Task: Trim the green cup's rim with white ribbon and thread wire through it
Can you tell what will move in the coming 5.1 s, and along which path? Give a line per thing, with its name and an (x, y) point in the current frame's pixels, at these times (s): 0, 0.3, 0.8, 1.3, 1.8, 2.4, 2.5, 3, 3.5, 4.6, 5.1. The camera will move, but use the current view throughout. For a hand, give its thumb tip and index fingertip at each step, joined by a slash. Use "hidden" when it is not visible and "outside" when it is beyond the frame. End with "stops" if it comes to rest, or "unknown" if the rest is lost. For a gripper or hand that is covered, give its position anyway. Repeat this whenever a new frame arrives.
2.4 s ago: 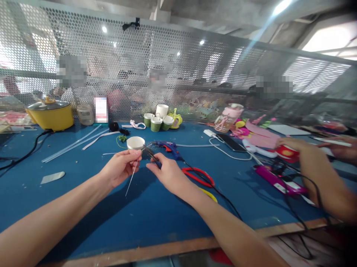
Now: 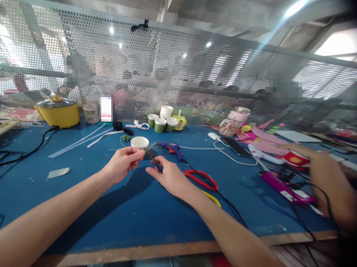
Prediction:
left hand: (146, 150)/(141, 156) (141, 152)/(141, 157) (144, 154)/(144, 157) (147, 158)/(147, 167) (145, 155)/(145, 157) (145, 151)/(141, 159) (143, 152)/(140, 161) (145, 152)/(144, 156) (146, 150)/(142, 156) (148, 150)/(144, 157) (148, 156)/(146, 154)
right hand: (147, 168)/(151, 165) (153, 162)/(155, 163) (149, 166)/(151, 167) (154, 162)/(156, 162) (150, 166)/(152, 165) (152, 164)/(154, 162) (154, 163)/(155, 161) (151, 165)/(153, 163) (147, 169)/(152, 165) (150, 165)/(151, 163) (151, 165)/(153, 164)

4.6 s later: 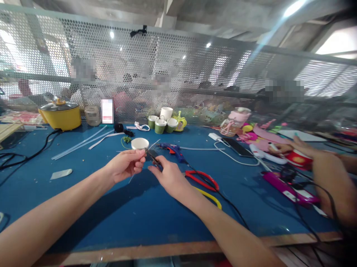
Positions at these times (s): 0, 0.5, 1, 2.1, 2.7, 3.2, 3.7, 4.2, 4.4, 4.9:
small dark-handled pliers: (156, 162) (157, 162) (160, 159) (160, 158) (160, 159) (159, 159) (161, 156) (158, 158) stops
left hand: (147, 151)/(144, 157) (147, 156)/(145, 155) (147, 154)/(145, 167) (143, 154)/(145, 155) (148, 154)/(146, 166) (147, 155)/(144, 159) (145, 154)/(141, 164) (146, 153)/(143, 157) stops
right hand: (150, 166)/(151, 164) (151, 165)/(152, 165) (153, 163)/(155, 161) (153, 163)/(155, 161) (153, 163)/(155, 160) (152, 164)/(154, 161) (155, 162)/(157, 159) (153, 163)/(154, 159) stops

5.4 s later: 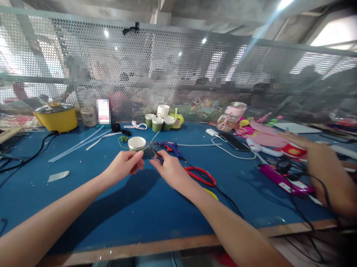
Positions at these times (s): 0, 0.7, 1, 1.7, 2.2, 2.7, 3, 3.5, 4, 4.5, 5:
small dark-handled pliers: (157, 155) (156, 156) (155, 156) (155, 157) (154, 158) (154, 159) (154, 158) (152, 161) (152, 161) stops
thin wire with green wrapping: (149, 145) (147, 146) (147, 146) (147, 146) (146, 146) (146, 148) (146, 147) (142, 150) (143, 150) (144, 149) (146, 146)
left hand: (143, 154)/(141, 165) (141, 154)/(140, 157) (143, 151)/(136, 154) (137, 147)/(135, 144) (141, 155)/(143, 153) (142, 150)/(138, 157) (141, 152)/(139, 154) (140, 155)/(136, 159) (142, 162)/(139, 160) (141, 161)/(138, 159) (143, 156)/(144, 157)
right hand: (152, 160)/(154, 157) (150, 161)/(152, 158) (148, 163)/(152, 159) (148, 163)/(151, 162) (148, 164)/(150, 165) (147, 164)/(149, 161) (148, 163)/(150, 161) (142, 169)/(147, 164) (146, 165)/(148, 163) stops

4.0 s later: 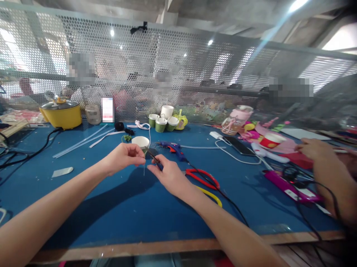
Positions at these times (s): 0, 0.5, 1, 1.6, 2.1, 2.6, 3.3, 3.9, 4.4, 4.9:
thin wire with green wrapping: (147, 150) (148, 149) (150, 146) (152, 145) stops
left hand: (146, 162)/(143, 159) (145, 161)/(142, 158) (148, 156)/(148, 157) (145, 151)/(143, 151) (146, 152)/(145, 154) (144, 155)/(148, 154) (144, 151)/(145, 152) (147, 152)/(142, 155) (145, 156)/(146, 157) (144, 153)/(144, 152)

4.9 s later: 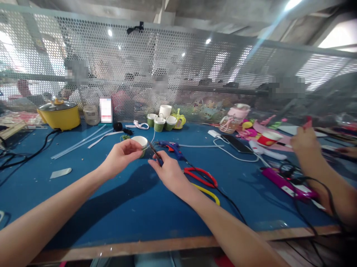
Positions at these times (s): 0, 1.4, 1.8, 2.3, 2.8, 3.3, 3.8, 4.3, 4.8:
right hand: (150, 160)/(152, 158) (149, 162)/(151, 160) (148, 163)/(150, 161) (148, 162)/(150, 159) (148, 163)/(151, 160) (148, 163)/(150, 160) (144, 166)/(149, 162) stops

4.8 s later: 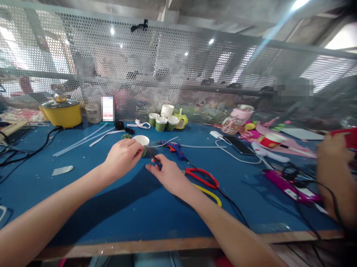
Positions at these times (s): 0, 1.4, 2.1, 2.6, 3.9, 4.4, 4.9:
left hand: (140, 149)/(142, 153) (144, 150)/(141, 155) (144, 150)/(141, 154) (144, 152)/(142, 150) (147, 151)/(143, 155) (143, 152)/(141, 156) (147, 152)/(142, 157)

